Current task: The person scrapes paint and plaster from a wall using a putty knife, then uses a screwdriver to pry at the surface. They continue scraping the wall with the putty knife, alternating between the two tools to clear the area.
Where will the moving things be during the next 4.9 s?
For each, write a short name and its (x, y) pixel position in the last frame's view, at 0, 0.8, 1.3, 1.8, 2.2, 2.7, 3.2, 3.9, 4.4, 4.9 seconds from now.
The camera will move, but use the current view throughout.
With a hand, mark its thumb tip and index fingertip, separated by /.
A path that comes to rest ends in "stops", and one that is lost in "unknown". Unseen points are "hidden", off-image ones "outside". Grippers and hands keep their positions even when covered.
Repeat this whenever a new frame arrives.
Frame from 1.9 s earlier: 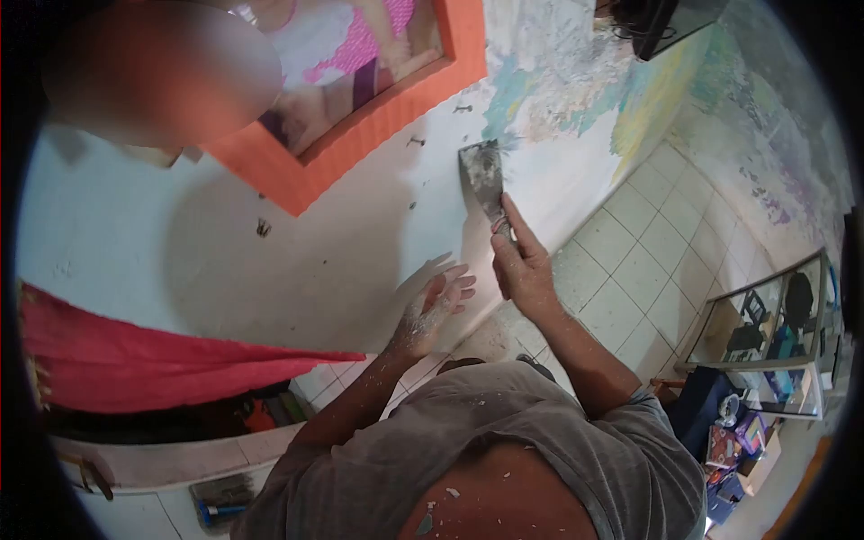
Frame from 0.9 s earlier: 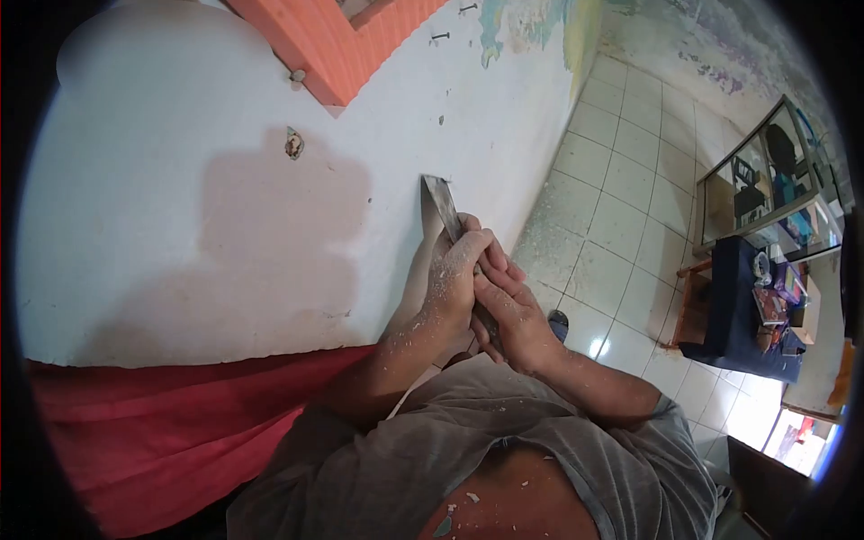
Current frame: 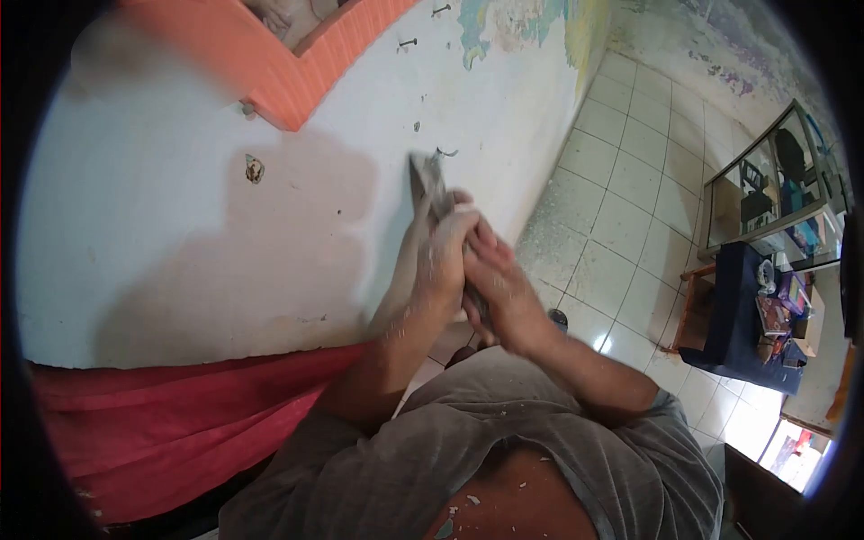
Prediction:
metal putty knife: (447, 212) (471, 177) (472, 163) (492, 123) (497, 126) (496, 134) (500, 113) (464, 239) (452, 258) (449, 230)
left hand: (475, 207)/(474, 207) (495, 175)/(490, 170) (498, 164)/(497, 165) (520, 121)/(523, 132) (527, 117)/(530, 130) (517, 132)/(516, 140) (523, 116)/(527, 132) (445, 182)/(473, 199) (462, 229)/(464, 262) (465, 216)/(466, 234)
right hand: (473, 247)/(457, 229) (496, 212)/(472, 199) (500, 200)/(475, 189) (521, 146)/(491, 152) (530, 144)/(505, 157) (522, 161)/(494, 168) (524, 140)/(495, 151) (486, 269)/(471, 233) (478, 292)/(464, 310) (479, 275)/(468, 298)

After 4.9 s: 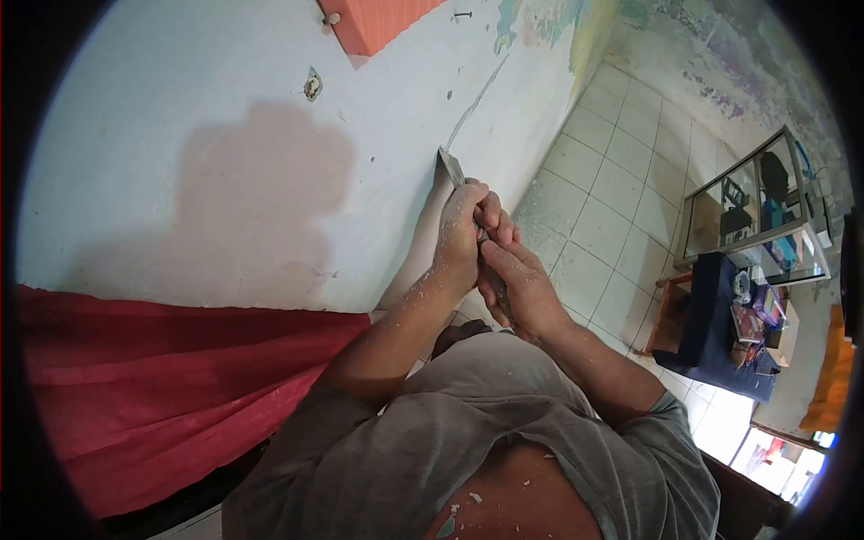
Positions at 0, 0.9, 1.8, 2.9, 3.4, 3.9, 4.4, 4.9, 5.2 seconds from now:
metal putty knife: (466, 200) (464, 197) (472, 173) (486, 151) (487, 143) (502, 119) (503, 136) (497, 134) (511, 90)
left hand: (483, 187)/(481, 206) (478, 183)/(474, 202) (488, 162)/(485, 180) (508, 131)/(504, 154) (503, 134)/(504, 152) (518, 113)/(515, 133) (520, 116)/(521, 139) (510, 120)/(510, 139) (522, 89)/(520, 113)
right hand: (493, 245)/(479, 269) (479, 245)/(460, 252) (489, 222)/(470, 226) (513, 185)/(490, 182) (511, 193)/(495, 209) (523, 164)/(502, 177) (533, 172)/(513, 170) (519, 181)/(503, 200) (521, 138)/(500, 147)

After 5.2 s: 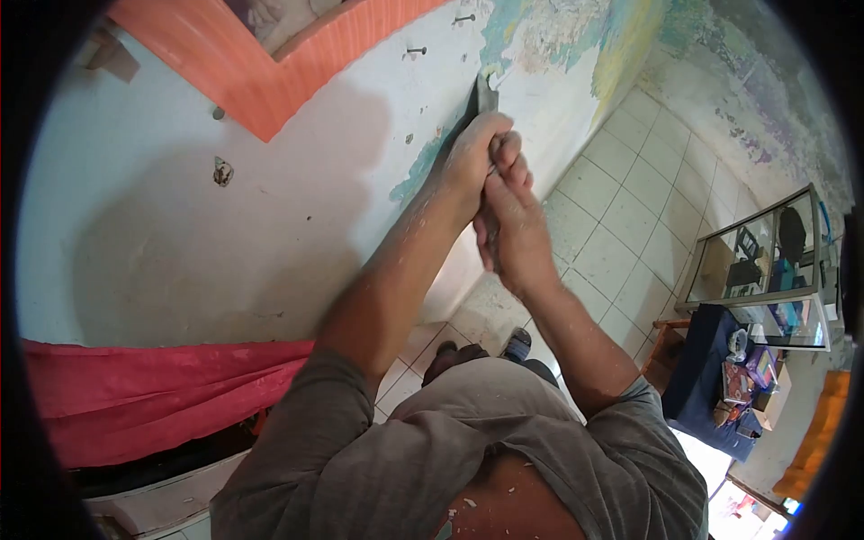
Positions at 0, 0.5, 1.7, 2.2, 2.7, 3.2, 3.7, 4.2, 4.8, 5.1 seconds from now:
metal putty knife: (491, 130) (495, 141) (481, 250) (499, 225) (608, 31) (574, 16) (609, 4) (573, 19) (538, 38) (543, 28)
left hand: (505, 129)/(498, 157) (514, 132)/(513, 152) (474, 212)/(507, 216) (495, 243)/(485, 196) (251, 339)/(230, 281) (282, 301)/(254, 256) (281, 293)/(259, 253) stops
right hand: (493, 187)/(473, 191) (513, 194)/(495, 185) (520, 303)/(518, 263) (607, 164)/(584, 195) outside/(693, 22) outside/(667, 6) outside/(682, 3) outside/(663, 6) outside/(619, 6) outside

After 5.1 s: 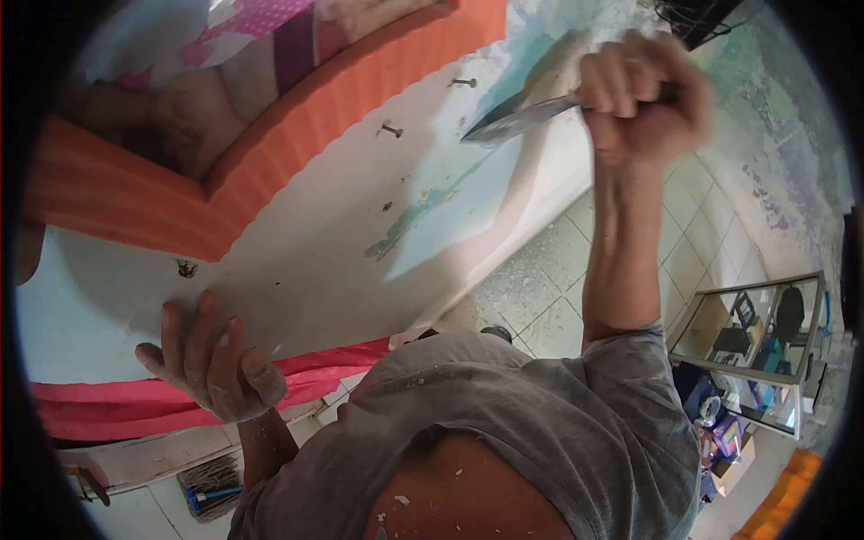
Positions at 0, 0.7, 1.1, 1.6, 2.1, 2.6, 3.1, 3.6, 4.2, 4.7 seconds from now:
metal putty knife: (567, 103) (607, 98) (616, 96) (632, 92) (616, 111) (570, 129) (624, 135) (591, 138) (594, 138) (642, 140)
left hand: (245, 364)/(229, 320) (245, 364)/(230, 320) (246, 362)/(231, 319) (243, 358)/(232, 317) (309, 336)/(296, 296) (423, 254)/(418, 241) (422, 253)/(414, 246) stops
right hand: (699, 63)/(679, 88) (740, 90)/(716, 113) (734, 82)/(724, 110) (753, 89)/(735, 117) (731, 93)/(703, 119) (675, 77)/(652, 108) (736, 127)/(705, 141) (692, 113)/(673, 135) (702, 123)/(677, 146) (733, 140)/(704, 160)

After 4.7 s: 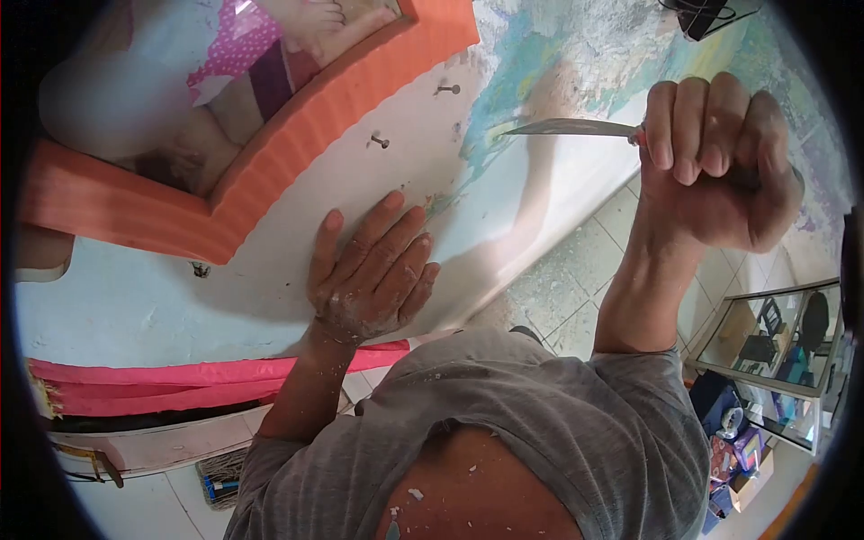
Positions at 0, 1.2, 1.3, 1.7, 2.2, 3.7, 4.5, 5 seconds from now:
metal putty knife: (632, 134) (553, 146) (517, 165) (526, 157) (655, 101) (517, 151) (601, 132) (569, 127)
right hand: (732, 126)/(703, 152) (659, 104)/(635, 138) (579, 106)/(572, 139) (615, 91)/(611, 119) (783, 119)/(755, 130) (632, 76)/(627, 108) (738, 111)/(721, 152) (714, 92)/(695, 126)

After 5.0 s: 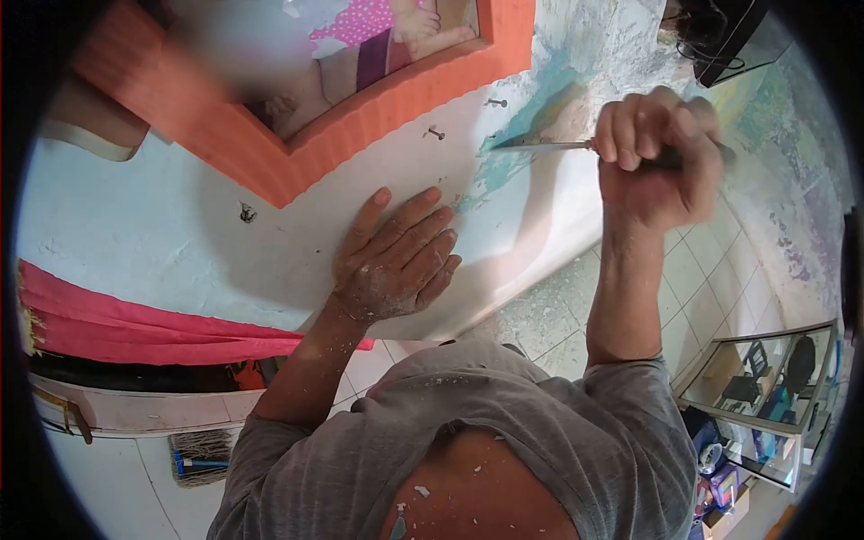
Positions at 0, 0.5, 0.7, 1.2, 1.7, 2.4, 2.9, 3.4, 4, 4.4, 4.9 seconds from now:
metal putty knife: (591, 144) (598, 151) (620, 146) (528, 168) (617, 143) (571, 163) (538, 180) (544, 179) (576, 180) (515, 202) (533, 195)
left hand: (450, 252)/(443, 241) (414, 282)/(414, 268) (334, 294)/(341, 273) (285, 259)/(314, 246) (294, 255)/(321, 240) (300, 258)/(325, 245) stops
right hand: (703, 126)/(687, 151) (733, 144)/(707, 171) (726, 132)/(710, 159) (597, 109)/(605, 137) (721, 136)/(698, 166) (657, 143)/(651, 172) (612, 147)/(614, 170) (603, 160)/(615, 182) (656, 187)/(649, 204) (595, 176)/(601, 197) (603, 177)/(605, 198)

